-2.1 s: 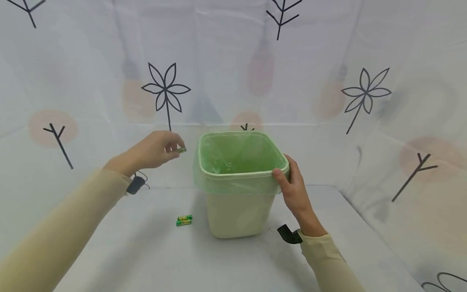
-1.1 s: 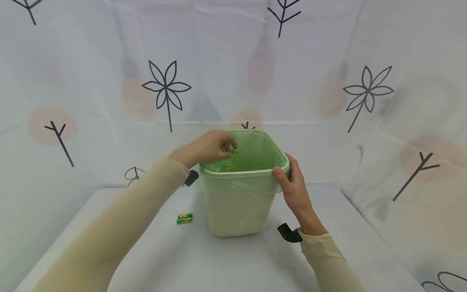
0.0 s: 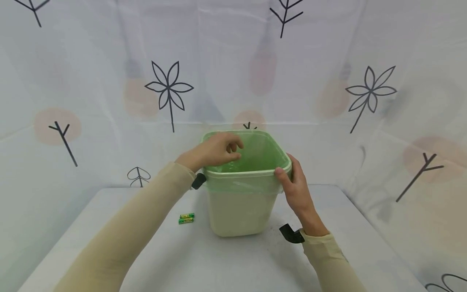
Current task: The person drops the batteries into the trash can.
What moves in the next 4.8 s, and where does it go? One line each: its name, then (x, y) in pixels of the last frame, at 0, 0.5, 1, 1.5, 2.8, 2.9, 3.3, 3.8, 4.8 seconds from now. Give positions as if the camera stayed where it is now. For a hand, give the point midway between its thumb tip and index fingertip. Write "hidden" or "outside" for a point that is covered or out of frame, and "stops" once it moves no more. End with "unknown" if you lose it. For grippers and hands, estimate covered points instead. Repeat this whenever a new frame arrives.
green and yellow battery: (186, 221) (186, 221) (186, 221) (186, 221) (189, 226) (189, 226) (187, 224) (178, 197) (198, 136)
left hand: (248, 154) (225, 153) (194, 178) (195, 209) (196, 229) (197, 229) (194, 227) (185, 199) (204, 138)

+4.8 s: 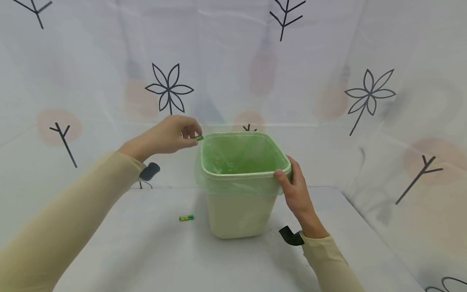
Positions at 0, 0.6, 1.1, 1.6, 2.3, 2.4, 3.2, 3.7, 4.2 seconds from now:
green and yellow battery: (198, 139) (234, 148) (238, 158) (235, 171) hidden hidden hidden hidden hidden
left hand: (204, 140) (241, 150) (245, 158) (246, 160) (226, 151) (218, 150) (194, 195) (195, 214) (193, 219)

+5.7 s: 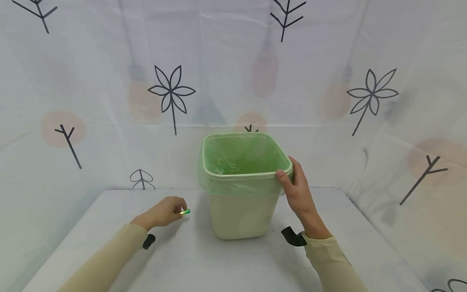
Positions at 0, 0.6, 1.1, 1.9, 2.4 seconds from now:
green and yellow battery: (185, 213) (174, 177) (189, 141) (238, 151) (244, 156)
left hand: (190, 215) (178, 180) (192, 145) (242, 152) (248, 158)

